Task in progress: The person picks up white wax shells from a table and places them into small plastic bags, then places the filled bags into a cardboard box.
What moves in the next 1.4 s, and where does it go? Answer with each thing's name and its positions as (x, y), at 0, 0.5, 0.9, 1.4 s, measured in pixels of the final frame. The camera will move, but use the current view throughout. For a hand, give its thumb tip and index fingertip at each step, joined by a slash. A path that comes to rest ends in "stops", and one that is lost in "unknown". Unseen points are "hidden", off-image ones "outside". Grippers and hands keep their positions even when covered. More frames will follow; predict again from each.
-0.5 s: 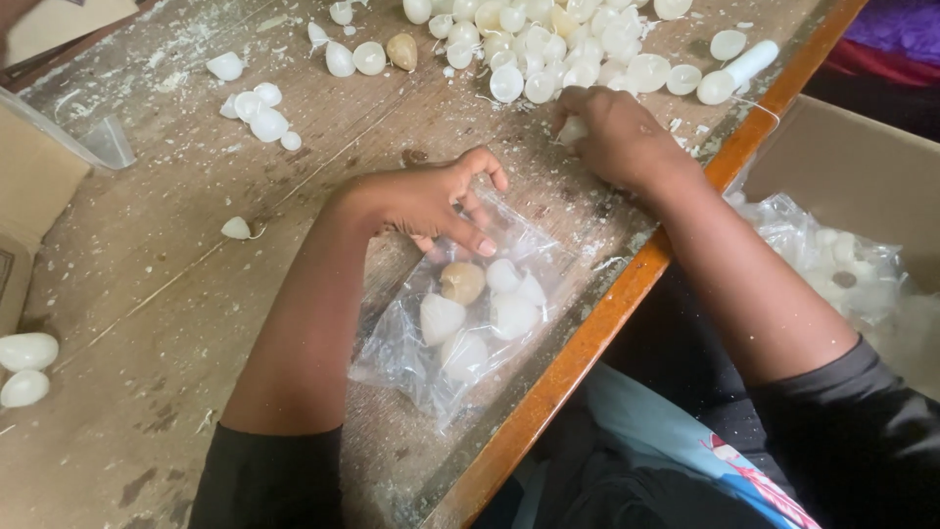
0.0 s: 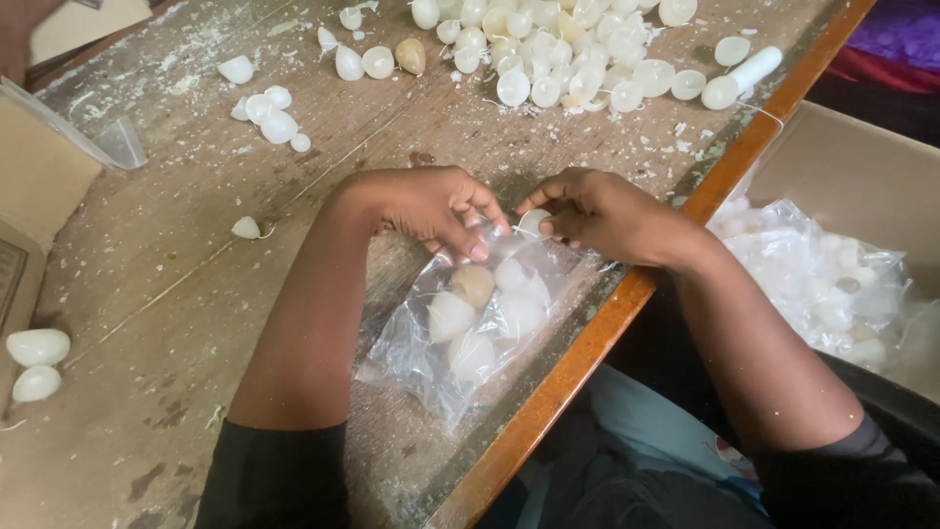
clear plastic bag of wax shells: (470, 320) (469, 326) (468, 316) (515, 176)
white wax shell: (535, 223) (479, 259) (476, 275) (506, 205)
left hand: (481, 258)/(505, 230) (494, 247)/(479, 224) (478, 250)/(483, 239) (470, 146)/(454, 126)
right hand: (541, 234)/(522, 212) (523, 246)/(494, 211) (554, 231)/(558, 195) (617, 105)/outside

